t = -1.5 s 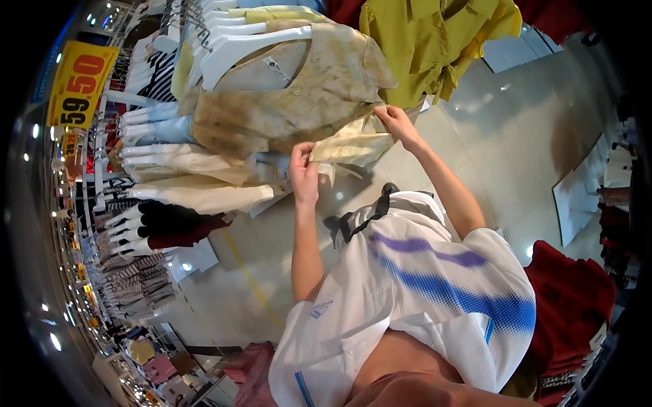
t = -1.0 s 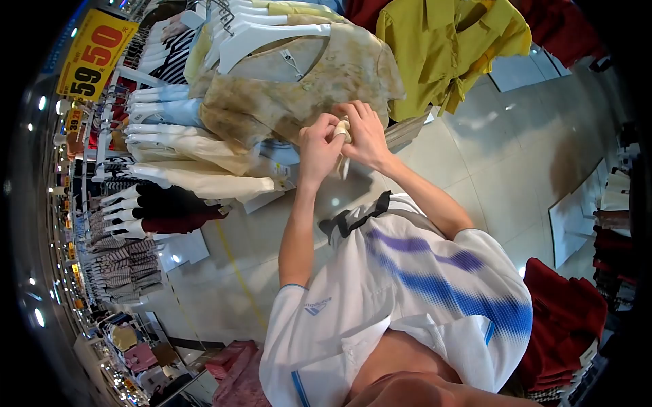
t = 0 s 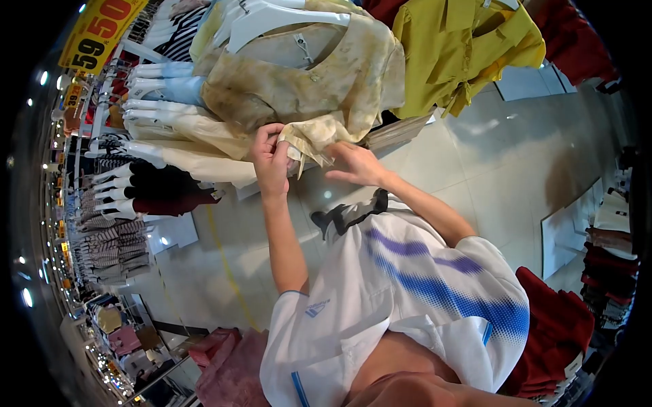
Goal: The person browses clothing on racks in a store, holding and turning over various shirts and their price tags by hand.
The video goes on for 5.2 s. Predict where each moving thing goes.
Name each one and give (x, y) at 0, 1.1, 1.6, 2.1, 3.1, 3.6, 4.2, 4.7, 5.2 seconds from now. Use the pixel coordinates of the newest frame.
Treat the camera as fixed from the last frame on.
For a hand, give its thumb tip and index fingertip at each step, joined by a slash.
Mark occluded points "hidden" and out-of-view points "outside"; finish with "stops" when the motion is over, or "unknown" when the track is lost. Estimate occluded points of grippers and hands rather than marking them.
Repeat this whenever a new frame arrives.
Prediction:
beige tie-dye blouse: (309, 86) (302, 77) (287, 89) (290, 83) (381, 54) (374, 61) (324, 66) (330, 59) (366, 42)
mustard-yellow tie-front shirt: (461, 49) (461, 49) (461, 49) (461, 49) (461, 49) (461, 49) (461, 49) (461, 49) (447, 46)
left hand: (288, 137)/(285, 129) (328, 164)/(328, 150) (325, 143)/(330, 136) (331, 142)/(333, 138) (334, 141)/(338, 136) (338, 132)/(340, 133) (353, 127)/(349, 128) (365, 129)/(358, 129) (407, 133)/(403, 135)
right hand: (331, 170)/(332, 151) (357, 154)/(345, 131) (364, 160)/(346, 139) (353, 139)/(351, 137) (355, 146)/(353, 150) (395, 146)/(392, 147) (432, 146)/(428, 148) (487, 84)/(507, 81) (477, 93)/(478, 92)

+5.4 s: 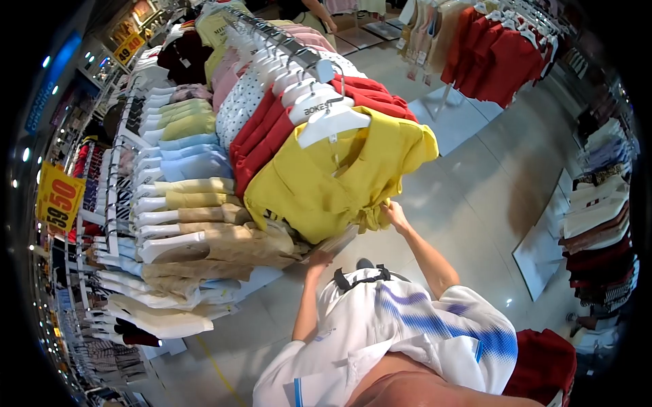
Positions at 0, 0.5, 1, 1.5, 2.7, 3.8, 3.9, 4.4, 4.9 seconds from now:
mustard-yellow tie-front shirt: (334, 175) (348, 172) (344, 171) (348, 177) (374, 189) (360, 191) (359, 190) (354, 198) (356, 191)
left hand: (333, 255)/(329, 255) (356, 238)/(347, 227) (356, 229)/(352, 218) (344, 217)/(342, 211) (378, 273)/(377, 271) (370, 270)/(356, 271) (381, 267)/(368, 267) (399, 264)/(400, 260) (394, 253)/(394, 247)
right hand: (383, 205)/(384, 205) (382, 197)/(370, 196) (401, 180)/(383, 182) (387, 221)/(383, 220) (422, 233)/(415, 229) (405, 238)/(401, 233) (400, 240)/(396, 235) (398, 239)/(389, 239) (397, 255)/(394, 252)

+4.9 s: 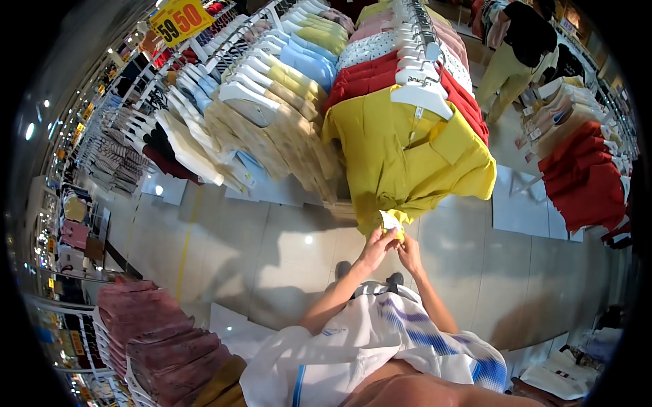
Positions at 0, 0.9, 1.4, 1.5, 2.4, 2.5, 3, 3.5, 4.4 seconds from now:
beige tie-dye blouse: (267, 140) (267, 140) (267, 140) (267, 140) (275, 138) (275, 138) (295, 148) stops
mustard-yellow tie-front shirt: (405, 158) (416, 165) (414, 168) (411, 169) (415, 161) (414, 162) (417, 163) (417, 161) (391, 163)
left hand: (396, 229)/(399, 226) (399, 230)/(404, 225) (400, 239)/(403, 239) (397, 242)/(396, 243) (320, 172)/(314, 168) (319, 176)/(313, 173) (316, 213)/(317, 215) (323, 303)/(325, 307) (271, 296)/(274, 298)
right hand: (396, 243)/(397, 239) (429, 244)/(431, 240) (426, 242)/(421, 244) (427, 239)/(422, 241) (435, 236)/(429, 235) (435, 235)/(430, 235) (432, 233)/(427, 232) (423, 231)/(422, 237) (323, 243)/(324, 245)

